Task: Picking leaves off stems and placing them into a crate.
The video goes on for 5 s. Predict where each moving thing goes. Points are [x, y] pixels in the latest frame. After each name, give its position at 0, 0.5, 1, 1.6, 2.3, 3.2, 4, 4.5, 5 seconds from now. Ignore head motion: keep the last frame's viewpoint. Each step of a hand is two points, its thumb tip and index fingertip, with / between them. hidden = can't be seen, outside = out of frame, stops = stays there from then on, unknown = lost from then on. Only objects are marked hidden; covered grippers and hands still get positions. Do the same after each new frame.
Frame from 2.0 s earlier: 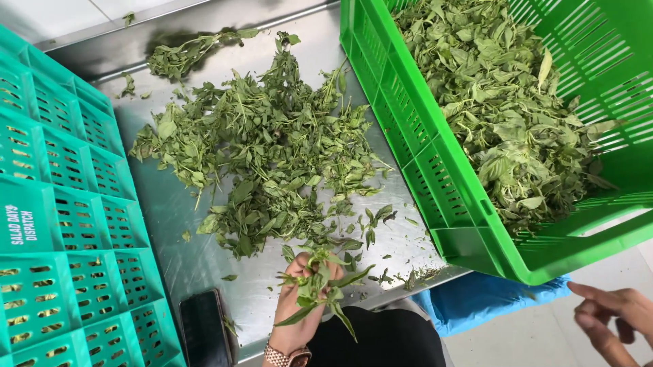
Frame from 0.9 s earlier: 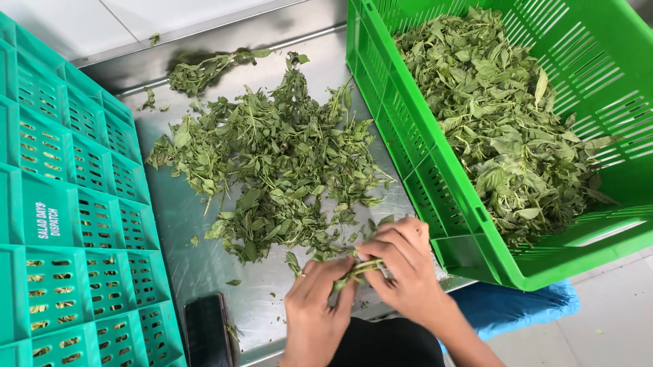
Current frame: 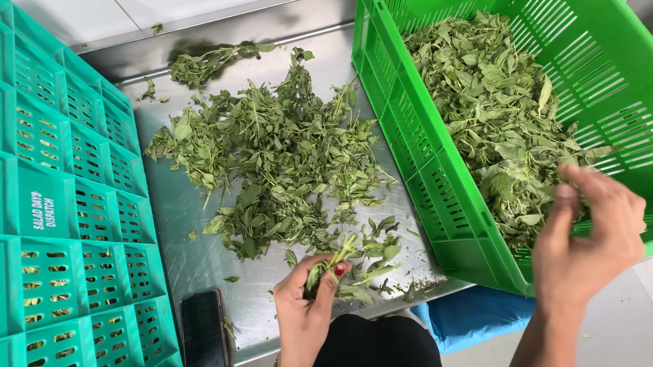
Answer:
basil sprig with thick branching stem: [345, 265] [339, 281] [319, 292] [338, 298] [358, 287] [343, 260] [337, 251] [330, 256] [314, 255]
left hand: [333, 269]/[334, 258] [329, 273]/[331, 268] [323, 277]/[329, 267] [350, 274]/[355, 271] [358, 286]/[366, 278] [340, 270]/[344, 274] [325, 255]/[329, 250] [327, 261]/[328, 256] [312, 260]/[313, 254]
right hand: [563, 196]/[569, 186] [407, 277]/[403, 264] [373, 300]/[367, 288] [357, 317]/[348, 297] [374, 281]/[379, 271] [635, 276]/[612, 268] [429, 291]/[418, 278] [349, 258]/[346, 249] [537, 176]/[541, 174]

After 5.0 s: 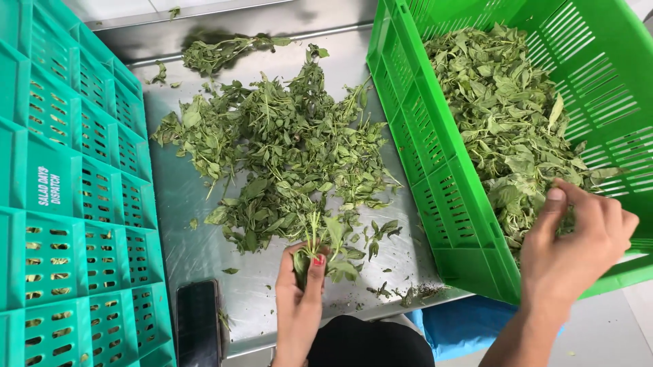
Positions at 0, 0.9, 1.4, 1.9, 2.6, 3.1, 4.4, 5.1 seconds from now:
basil sprig with thick branching stem: [321, 253] [339, 246] [331, 247] [320, 257] [335, 268] [322, 264] [313, 251] [355, 277]
large basil leaf: hidden hidden hidden hidden hidden hidden [294, 270] [326, 280]
left hand: [319, 258]/[320, 251] [336, 262]/[328, 239] [332, 263]/[328, 245] [327, 259]/[327, 243] [345, 271]/[345, 256] [323, 264]/[325, 246] [328, 269]/[305, 227] [352, 311]/[362, 290]
right hand: [557, 194]/[561, 192] [361, 264]/[352, 247] [342, 267]/[347, 259] [495, 247]/[493, 246] [359, 266]/[366, 259] [534, 238]/[534, 237] [359, 295]/[362, 288] [370, 268]/[362, 271]

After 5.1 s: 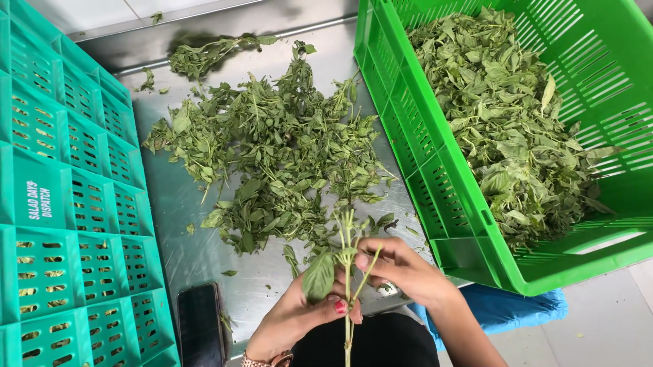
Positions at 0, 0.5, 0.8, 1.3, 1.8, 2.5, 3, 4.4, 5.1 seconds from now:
basil sprig with thick branching stem: [347, 270] [335, 263] [348, 245] [351, 239] [348, 236] [315, 242] [353, 257] hidden hidden
small leafy basil sprig: hidden hidden hidden hidden hidden hidden hidden [247, 193] [328, 235]
large basil leaf: [319, 276] [313, 284] [353, 267] [354, 261] [351, 262] [504, 254] [527, 188] stops
left hand: [345, 305]/[354, 283] [345, 288]/[348, 274] [332, 261]/[329, 250] [332, 262]/[331, 248] [334, 264]/[332, 249] [315, 254]/[324, 247] [350, 272]/[357, 266] [241, 206]/[233, 201] [318, 238]/[316, 231]
right hand: [362, 261]/[355, 264] [364, 266]/[372, 266] [383, 245]/[373, 244] [360, 247]/[367, 240] [355, 244]/[362, 236] [555, 237]/[559, 229] [384, 299]/[389, 282] unknown

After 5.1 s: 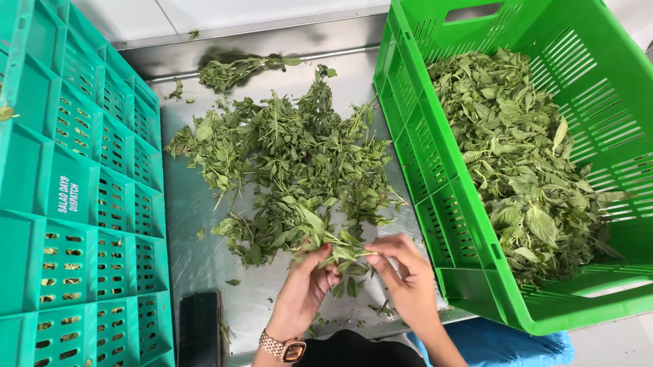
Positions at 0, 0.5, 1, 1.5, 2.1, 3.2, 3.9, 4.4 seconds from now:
small leafy basil sprig: [337, 250] [359, 247] [365, 237] [369, 239] [369, 268] [326, 261] [374, 297] [362, 330]
left hand: [326, 252]/[325, 245] [300, 247]/[298, 238] [334, 261]/[336, 241] [301, 244]/[300, 211] [357, 268]/[356, 242] [297, 243]/[296, 230] [360, 281]/[364, 277] [361, 306]/[358, 304]
right hand: [369, 260]/[367, 249] [380, 237]/[379, 232] [394, 221]/[392, 218] [409, 226]/[401, 214] [371, 247]/[371, 247] [508, 301]/[526, 282] [369, 275]/[370, 267] [382, 309]/[389, 305]

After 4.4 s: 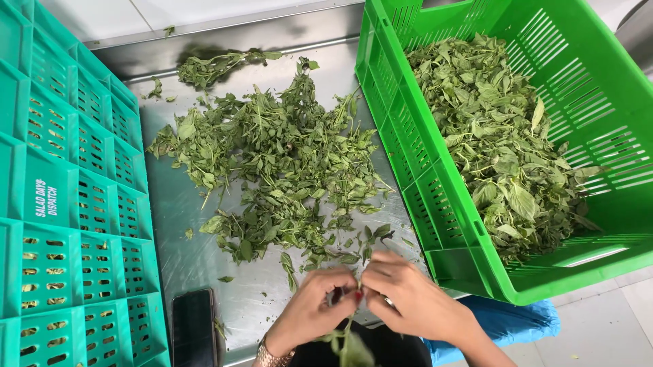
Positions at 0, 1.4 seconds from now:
small leafy basil sprig: [353, 318] [354, 286]
left hand: [352, 294]/[349, 293] [340, 255]/[337, 263]
right hand: [372, 296]/[379, 292] [362, 286]/[355, 279]

